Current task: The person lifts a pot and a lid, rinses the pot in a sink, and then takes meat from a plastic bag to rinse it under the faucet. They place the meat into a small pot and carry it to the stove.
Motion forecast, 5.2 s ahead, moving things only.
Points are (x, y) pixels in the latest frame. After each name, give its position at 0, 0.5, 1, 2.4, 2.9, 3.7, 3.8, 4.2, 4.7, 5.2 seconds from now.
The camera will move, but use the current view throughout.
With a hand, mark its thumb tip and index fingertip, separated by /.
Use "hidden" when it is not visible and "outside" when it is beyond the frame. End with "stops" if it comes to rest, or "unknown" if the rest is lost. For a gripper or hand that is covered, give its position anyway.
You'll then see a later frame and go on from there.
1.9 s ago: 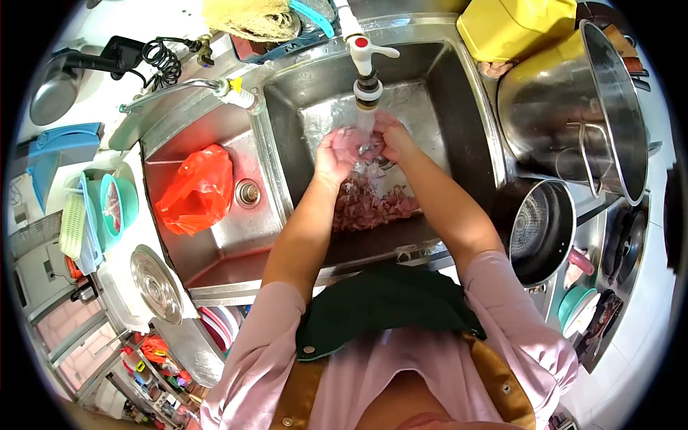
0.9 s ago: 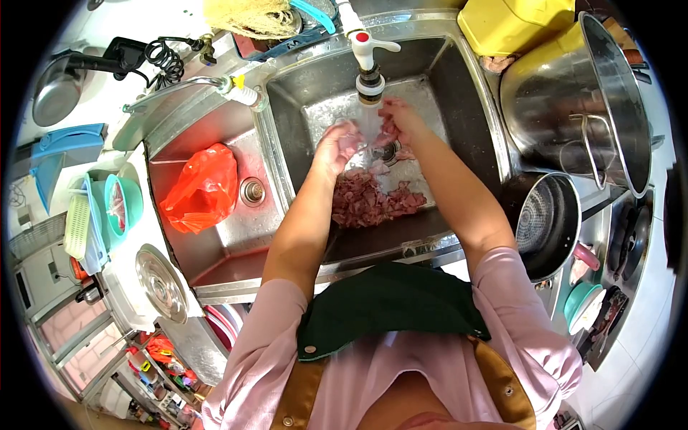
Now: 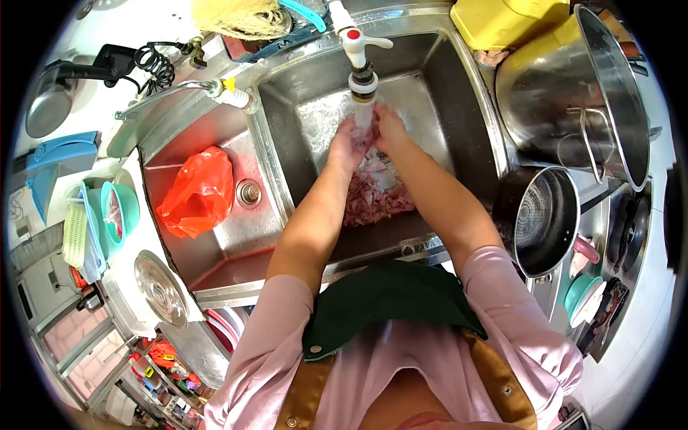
handful of raw meat pieces: (363, 132) (364, 143) (362, 176) (535, 201) stops
handful of raw meat pieces: hidden hidden hidden (360, 193) (360, 145) (345, 129) (351, 130) (363, 144) (357, 139) (378, 187)
left hand: (348, 121)/(357, 116) (362, 141)/(362, 127) (355, 168)/(364, 165) (347, 169)/(346, 176) (349, 124)/(360, 120) (330, 131)/(343, 127) (347, 130)/(362, 128) (347, 131)/(355, 126) (335, 123)/(345, 113) (367, 165)/(374, 172)
right hand: (377, 104)/(373, 101) (365, 132)/(364, 124) (374, 183)/(375, 165) (357, 173)/(359, 173) (361, 134)/(364, 126) (348, 100)/(342, 104) (349, 99)/(345, 103) (394, 100)/(388, 104) (367, 120)/(362, 120) (381, 176)/(380, 175)

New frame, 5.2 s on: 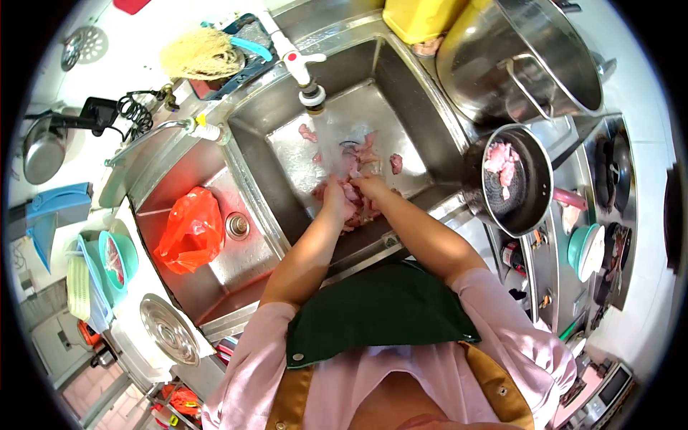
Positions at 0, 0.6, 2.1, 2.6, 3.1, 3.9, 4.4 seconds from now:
handful of raw meat pieces: (350, 190) (511, 174) hidden hidden hidden hidden hidden
handful of raw meat pieces: hidden hidden (330, 165) (314, 153) (315, 152) (334, 163) (402, 171)
left hand: (336, 173)/(344, 178) (502, 146)/(497, 135) (318, 146)/(326, 141) (292, 155)/(296, 140) (302, 153)/(305, 140) (321, 152)/(329, 149) (403, 146)/(408, 146)
right hand: (351, 180)/(350, 180) (525, 164)/(522, 157) (324, 153)/(324, 155) (318, 130)/(307, 134) (318, 132)/(308, 138) (339, 162)/(338, 153) (405, 166)/(405, 157)

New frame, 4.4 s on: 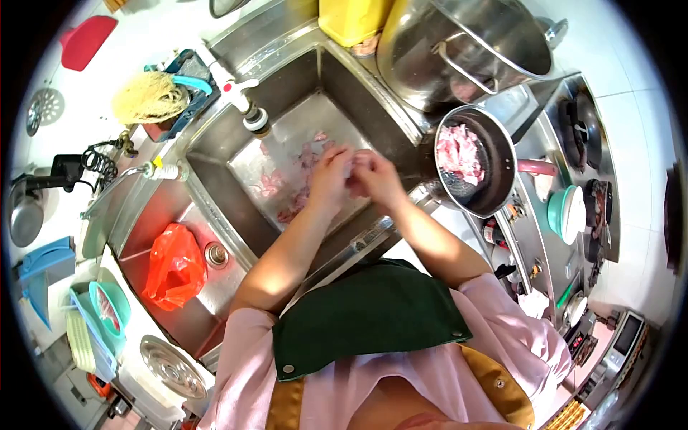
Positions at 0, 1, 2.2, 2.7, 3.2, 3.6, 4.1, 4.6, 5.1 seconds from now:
handful of raw meat pieces: hidden (312, 198) (284, 177) (282, 173) (293, 175) (303, 196) (340, 213) (470, 163) hidden
left hand: (349, 152)/(355, 150) (283, 198)/(285, 202) (263, 176)/(272, 167) (268, 172)/(267, 166) (291, 182)/(293, 165) (303, 199)/(303, 192) (341, 179)/(346, 186) (423, 123)/(426, 121) (307, 205)/(306, 208)
right hand: (356, 170)/(355, 161) (320, 174)/(328, 162) (280, 155)/(272, 162) (273, 141)/(271, 140) (292, 146)/(294, 141) (300, 166)/(300, 157) (426, 150)/(434, 141) (486, 143)/(483, 134) (333, 206)/(333, 198)

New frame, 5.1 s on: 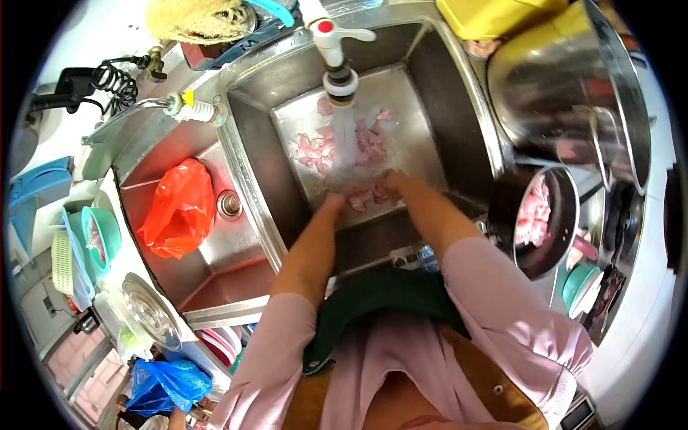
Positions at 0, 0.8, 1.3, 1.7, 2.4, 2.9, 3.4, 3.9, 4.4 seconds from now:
handful of raw meat pieces: (367, 195) (325, 148) (351, 160) (337, 148) (345, 148) (349, 157) (361, 186) (371, 220) (553, 240)
left hand: (347, 185)/(344, 186) (309, 154)/(305, 150) (332, 148)/(345, 148) (308, 128)/(329, 122) (318, 135)/(332, 130) (324, 158)/(327, 142) (365, 202)/(370, 188) (365, 191)/(374, 195) (574, 229)/(567, 210)
right hand: (375, 195)/(376, 186) (332, 150)/(336, 138) (349, 153)/(356, 145) (344, 128)/(335, 124) (337, 119)/(332, 120) (380, 131)/(374, 127) (364, 153)/(362, 147) (469, 190)/(469, 185) (564, 235)/(561, 229)

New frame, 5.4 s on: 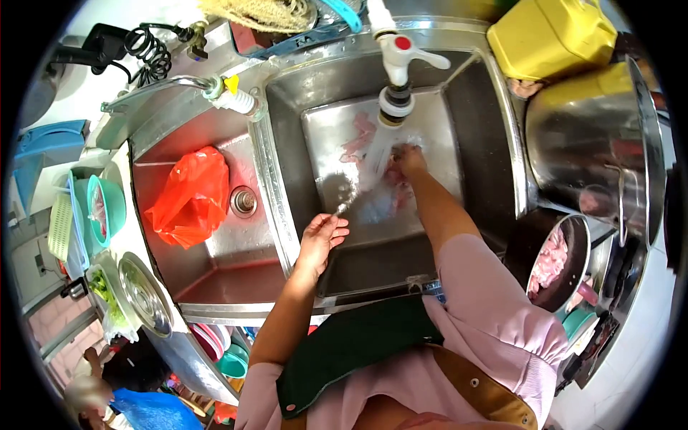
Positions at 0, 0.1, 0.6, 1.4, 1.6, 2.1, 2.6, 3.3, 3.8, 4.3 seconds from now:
small raw meat piece: hidden hidden (310, 213) (270, 300) (266, 301) (271, 288) (249, 290) (258, 284) (272, 273) (367, 174)
left hand: (335, 218)/(337, 218) (336, 214)/(338, 214) (303, 214)/(300, 193) (269, 299)/(266, 282) (261, 300)/(262, 281) (265, 287)/(267, 273) (261, 294)/(250, 269) (260, 284)/(261, 264) (271, 273)/(276, 256) (366, 164)/(370, 166)
right hand: (398, 159)/(400, 153) (385, 163)/(388, 158) (318, 218)/(307, 199) (277, 302)/(278, 299) (278, 302)/(275, 300) (284, 268)/(287, 263) (270, 304)/(263, 299) (276, 291)/(269, 285) (291, 267)/(289, 265) (412, 165)/(413, 161)

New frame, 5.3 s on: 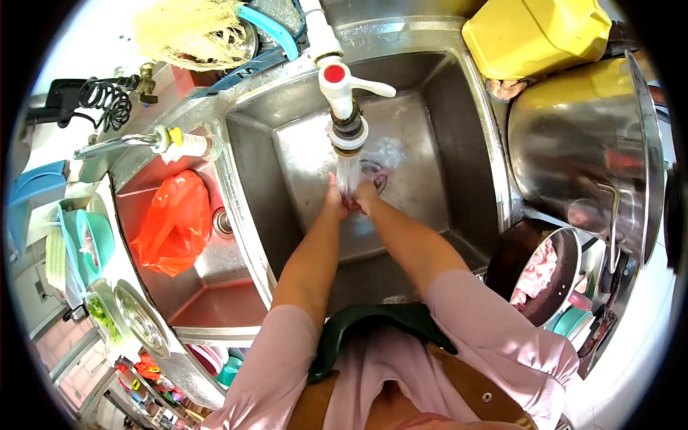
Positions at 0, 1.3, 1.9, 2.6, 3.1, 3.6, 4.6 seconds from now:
handful of raw meat pieces: (351, 201) (359, 264) (400, 304) (382, 270) (537, 314) (539, 294) hidden
left hand: (340, 176)/(354, 180) (343, 255)/(336, 249) (398, 285)/(407, 262) (363, 242)/(370, 240) (575, 337)/(573, 324) (507, 242)/(504, 226) (349, 197)/(338, 180)
right hand: (348, 186)/(350, 181) (393, 231)/(387, 241) (426, 290)/(420, 293) (407, 281)/(410, 280) (566, 294)/(558, 281) (562, 303)/(561, 299) (360, 184)/(367, 178)

